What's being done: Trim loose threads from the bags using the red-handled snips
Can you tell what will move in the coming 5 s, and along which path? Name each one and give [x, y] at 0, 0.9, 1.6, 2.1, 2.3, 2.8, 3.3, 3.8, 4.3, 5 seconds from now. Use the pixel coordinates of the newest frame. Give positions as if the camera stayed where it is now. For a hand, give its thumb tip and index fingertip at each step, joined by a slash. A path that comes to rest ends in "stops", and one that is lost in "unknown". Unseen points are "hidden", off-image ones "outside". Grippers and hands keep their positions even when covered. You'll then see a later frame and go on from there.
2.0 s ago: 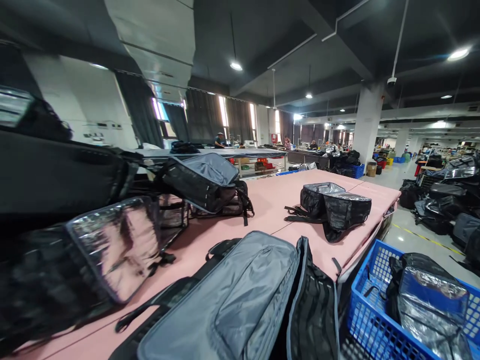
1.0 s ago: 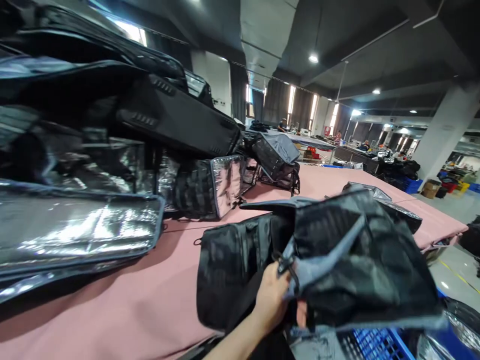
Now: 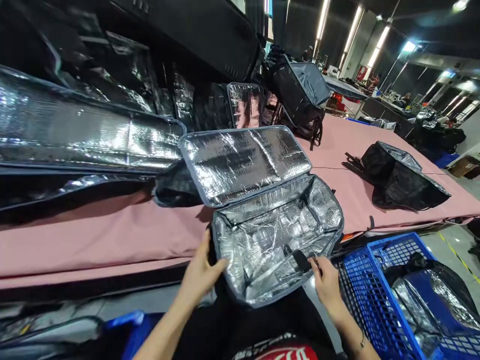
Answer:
black cooler bag with foil lining: [263, 218] [260, 224] [256, 230] [251, 229] [250, 230] [246, 231] [252, 230] [254, 229] [253, 228] [260, 230]
red-handled thread snips: [318, 268] [293, 278] [291, 284] [291, 284] [288, 282] [289, 284] [290, 281] [289, 277] [288, 277] [285, 284]
left hand: [229, 254]/[209, 229] [250, 280]/[250, 275] [262, 296]/[260, 284] [263, 295]/[260, 283] [260, 297]/[260, 285] [263, 298]/[267, 285] [262, 281]/[257, 292] [259, 279]/[258, 285] [262, 281]/[260, 287] [259, 297]/[263, 292]
right hand: [313, 263]/[308, 264] [280, 269]/[280, 266] [279, 288]/[274, 283] [277, 286]/[272, 284] [270, 287]/[269, 276] [269, 288]/[268, 286] [274, 287]/[272, 278] [277, 278]/[273, 271] [276, 277]/[272, 272] [265, 284]/[271, 288]

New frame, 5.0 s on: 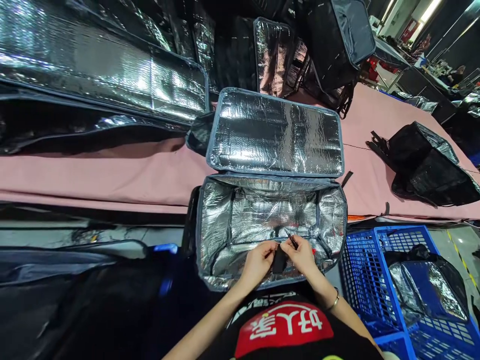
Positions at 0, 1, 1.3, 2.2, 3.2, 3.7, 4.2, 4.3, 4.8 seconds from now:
black cooler bag with foil lining: [274, 196] [275, 193] [276, 193] [273, 193] [269, 199] [261, 203] [261, 200] [263, 199] [263, 197]
red-handled thread snips: [299, 249] [350, 256] [353, 251] [352, 251] [328, 231] [297, 210] [303, 207] [304, 206] [304, 201]
left hand: [274, 255]/[278, 252] [201, 267]/[193, 285] [199, 267]/[196, 284] unknown
right hand: [281, 246]/[286, 249] [339, 245]/[345, 249] [344, 242]/[346, 240] [345, 242]/[347, 243] [323, 230]/[321, 220] [289, 205]/[291, 197] [298, 201]/[301, 197] [297, 199]/[300, 195] [299, 195]/[301, 193]

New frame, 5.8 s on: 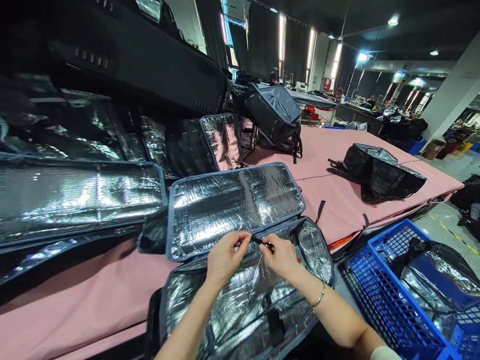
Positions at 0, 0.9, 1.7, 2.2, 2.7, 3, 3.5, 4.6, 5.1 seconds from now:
red-handled thread snips: [273, 248] [284, 225] [280, 212] [273, 215] [276, 216] [277, 216] [274, 216] [289, 212] [288, 213]
left hand: [249, 240]/[249, 241] [248, 233]/[246, 241] [247, 234]/[244, 243] [246, 235]/[246, 242] [246, 235]/[246, 236] [247, 243]/[243, 244] [246, 242]/[246, 245] [262, 240]/[262, 243] [262, 241]/[261, 243]
right hand: [263, 247]/[264, 244] [265, 227]/[273, 228] [268, 224]/[267, 224] [260, 230]/[258, 225] [265, 227]/[263, 224] [266, 226]/[264, 223] [261, 227]/[261, 229] [278, 220]/[276, 222] [277, 220]/[278, 220]

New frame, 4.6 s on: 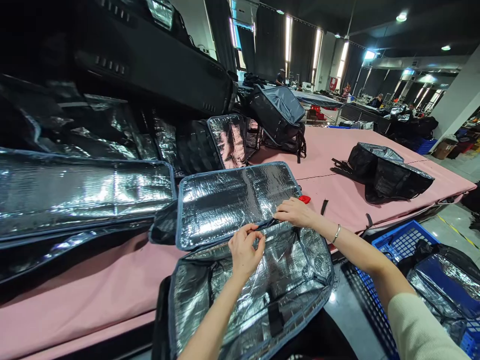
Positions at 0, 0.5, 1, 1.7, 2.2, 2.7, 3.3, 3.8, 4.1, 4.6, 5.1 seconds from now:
black cooler bag with foil lining: [247, 252] [246, 252] [242, 248] [239, 247] [238, 249] [236, 249] [237, 247] [237, 245] [239, 242] [243, 241] [254, 257]
red-handled thread snips: [289, 210] [288, 211] [326, 227] [323, 230] [331, 225] [338, 234] [337, 233] [331, 255] [333, 258] [344, 280] [341, 284]
left hand: [261, 237]/[261, 239] [261, 237]/[261, 239] [295, 246]/[298, 241] [307, 235]/[305, 240] [307, 240]/[304, 245] [308, 239]/[306, 244] [310, 237]/[309, 252] [318, 224]/[311, 231] [318, 227]/[311, 232] [329, 255]/[325, 259] [279, 293]/[280, 299]
right hand: [278, 218]/[276, 219] [277, 217]/[277, 218] [316, 223]/[318, 220] [310, 225]/[314, 226] [324, 225]/[323, 221] [323, 235]/[323, 233] [330, 230]/[328, 229] [329, 257]/[320, 242] [330, 260]/[323, 249] [335, 265]/[334, 261] [334, 268]/[334, 263]

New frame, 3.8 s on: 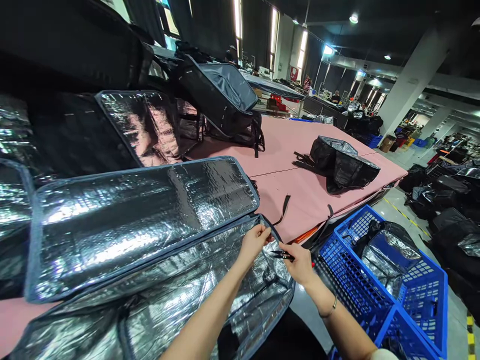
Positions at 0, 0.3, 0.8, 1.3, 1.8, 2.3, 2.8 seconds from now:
black cooler bag with foil lining: [154, 275] [156, 271] [166, 267] [191, 282] [188, 274] [177, 282] [165, 286]
red-handled thread snips: [291, 257] [293, 260] [304, 280] [302, 285] [303, 276] [265, 276] [223, 254]
left hand: [274, 227]/[267, 236] [273, 231]/[267, 237] [288, 258]/[284, 263] [224, 320]/[226, 327] outside outside outside
right hand: [288, 259]/[278, 246] [290, 263]/[282, 252] [295, 266]/[295, 262] [293, 270]/[295, 264] [293, 269]/[297, 261] [248, 261]/[252, 259] [208, 253]/[187, 252]

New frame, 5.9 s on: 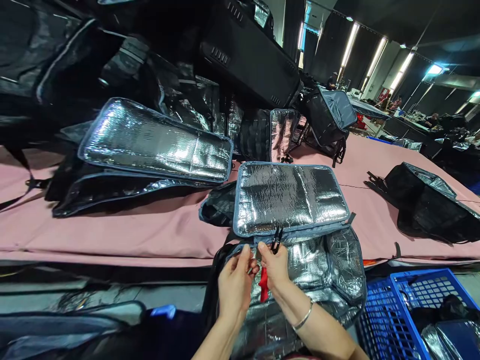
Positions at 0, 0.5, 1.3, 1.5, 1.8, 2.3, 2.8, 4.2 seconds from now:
red-handled thread snips: [270, 262] [278, 275] [281, 251] [282, 251] [285, 251] [299, 255] [298, 256] [318, 247]
left hand: [253, 250]/[251, 257] [255, 245]/[251, 253] [253, 246]/[250, 252] [254, 246]/[250, 252] [254, 246]/[250, 253] [256, 243]/[249, 252] [281, 240]/[278, 243] [279, 244]/[275, 246]
right hand: [259, 244]/[265, 251] [267, 247]/[266, 253] [267, 252]/[270, 252] [267, 252]/[270, 252] [271, 249]/[276, 251] [293, 234]/[297, 243] [292, 236]/[294, 245] [312, 241]/[312, 238]

